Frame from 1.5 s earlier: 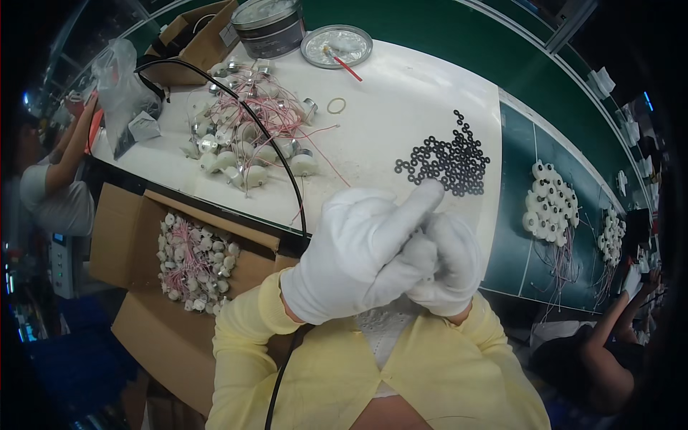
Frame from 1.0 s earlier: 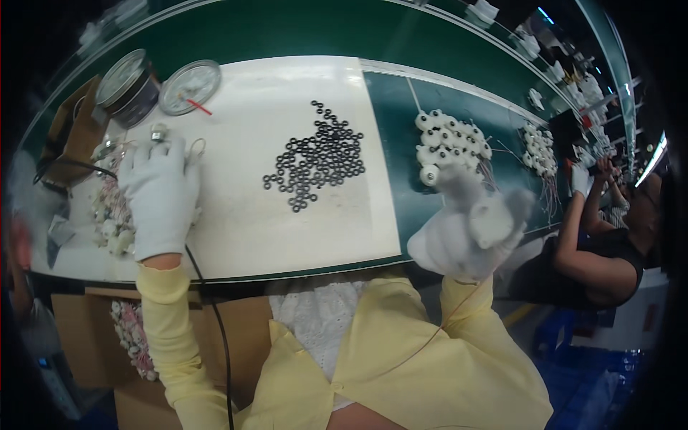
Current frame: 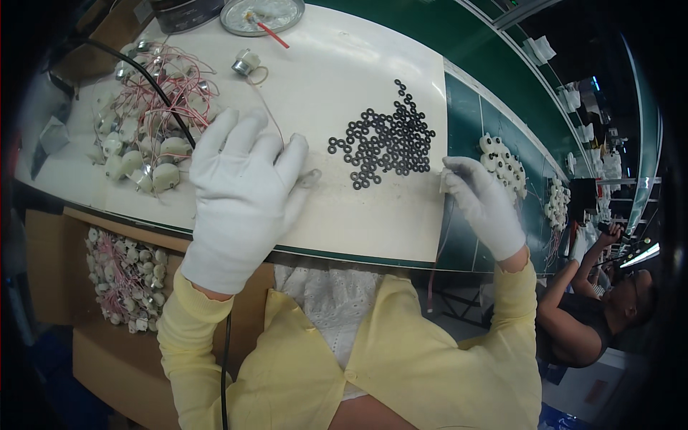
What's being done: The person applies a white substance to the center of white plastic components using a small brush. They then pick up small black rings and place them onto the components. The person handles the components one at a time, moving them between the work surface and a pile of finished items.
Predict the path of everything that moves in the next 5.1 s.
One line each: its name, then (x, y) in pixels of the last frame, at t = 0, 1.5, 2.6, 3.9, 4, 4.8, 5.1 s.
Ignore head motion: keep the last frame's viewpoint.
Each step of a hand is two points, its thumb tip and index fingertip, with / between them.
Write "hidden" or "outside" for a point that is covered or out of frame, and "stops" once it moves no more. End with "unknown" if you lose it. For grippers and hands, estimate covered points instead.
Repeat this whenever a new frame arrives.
red-handled brush: (270, 32) (270, 32) (270, 32) (272, 20) (268, 14) outside outside
white round component with pink wires: (446, 181) (424, 224) (517, 202) hidden hidden hidden hidden
left hand: (298, 178)/(294, 147) (302, 180)/(291, 158) (272, 171)/(261, 156) (279, 165)/(277, 139) (280, 167)/(277, 139) (279, 170)/(276, 140) (279, 174)/(276, 141)
right hand: (449, 180)/(444, 165) (430, 222)/(427, 206) (514, 214)/(524, 189) (277, 32)/(278, 11) (274, 25)/(276, 10) outside outside

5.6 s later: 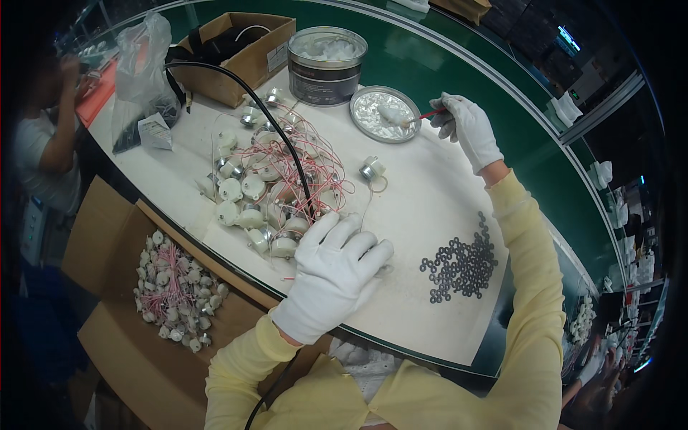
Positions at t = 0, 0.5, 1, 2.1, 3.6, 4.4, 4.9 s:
red-handled brush: (428, 115) (428, 112) (416, 114) (490, 129) (558, 276) stops
left hand: (376, 271)/(385, 249) (376, 270)/(385, 248) (377, 269)/(385, 249) (373, 269)/(384, 249) (339, 258)/(356, 238) stops
right hand: (444, 94)/(432, 107) (444, 94)/(433, 103) (431, 114)/(425, 114) (528, 115)/(498, 116) (574, 273)/(560, 272) stops

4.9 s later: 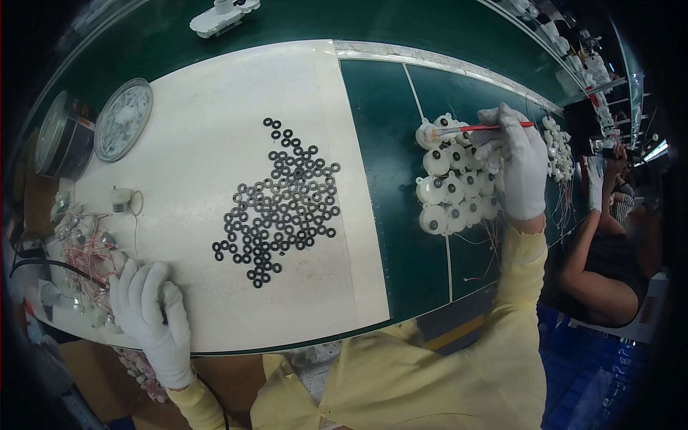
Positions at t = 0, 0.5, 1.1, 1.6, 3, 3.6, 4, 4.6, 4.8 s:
red-handled brush: (475, 128) (490, 119) (482, 119) (490, 119) (479, 135) (485, 135) (482, 135) (474, 155) (473, 155)
right hand: (506, 107)/(481, 112) (521, 105)/(497, 105) (510, 103)/(487, 106) (521, 103)/(495, 106) (493, 102)/(481, 117) (501, 103)/(488, 113) (498, 102)/(486, 113) (486, 112)/(474, 132) (483, 114)/(472, 131)

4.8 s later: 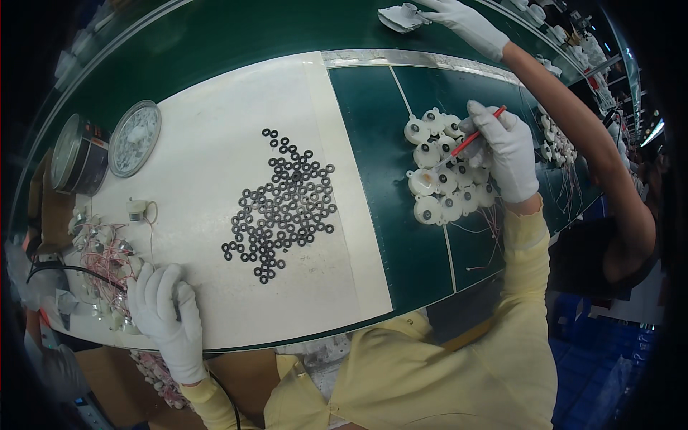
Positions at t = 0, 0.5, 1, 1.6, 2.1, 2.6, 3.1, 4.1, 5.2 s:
red-handled brush: (463, 145) (468, 139) (473, 181) (463, 178) (463, 179) (493, 178) (488, 181) (498, 185) (482, 170)
right hand: (468, 104)/(460, 122) (475, 100)/(466, 115) (482, 132)/(471, 151) (471, 139)/(457, 137) (471, 136)/(461, 152) (513, 139)/(494, 157) (510, 154)/(489, 164) (521, 166)/(502, 169) (508, 151)/(488, 153)

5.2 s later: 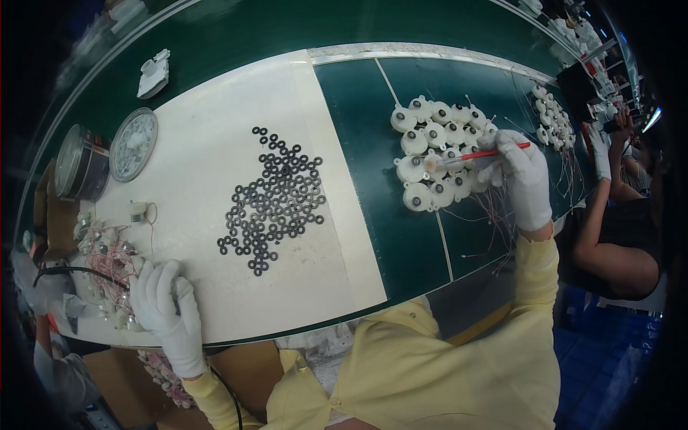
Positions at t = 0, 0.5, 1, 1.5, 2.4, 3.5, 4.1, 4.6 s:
red-handled brush: (475, 156) (478, 130) (474, 136) (475, 148) (475, 147) (477, 124) (485, 139) (485, 140)
right hand: (500, 135)/(480, 139) (502, 118)/(483, 117) (497, 137)/(477, 130) (501, 166)/(482, 153) (500, 161)/(480, 149) (500, 136)/(481, 125) (507, 151)/(490, 139) (509, 152)/(491, 139)

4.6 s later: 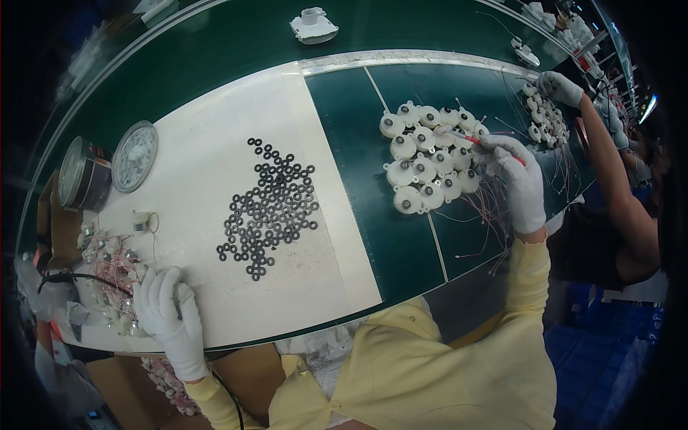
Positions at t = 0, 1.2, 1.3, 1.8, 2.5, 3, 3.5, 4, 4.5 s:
red-handled brush: (475, 141) (477, 168) (478, 172) (496, 196) (490, 169) (489, 177) (492, 183) (519, 183) (504, 168)
right hand: (500, 152)/(482, 139) (501, 180)/(484, 168) (502, 184)/(486, 171) (521, 180)/(500, 180) (511, 142)/(490, 154) (512, 162)/(492, 163) (513, 172)/(497, 171) (544, 166)/(524, 169) (528, 150)/(508, 158)

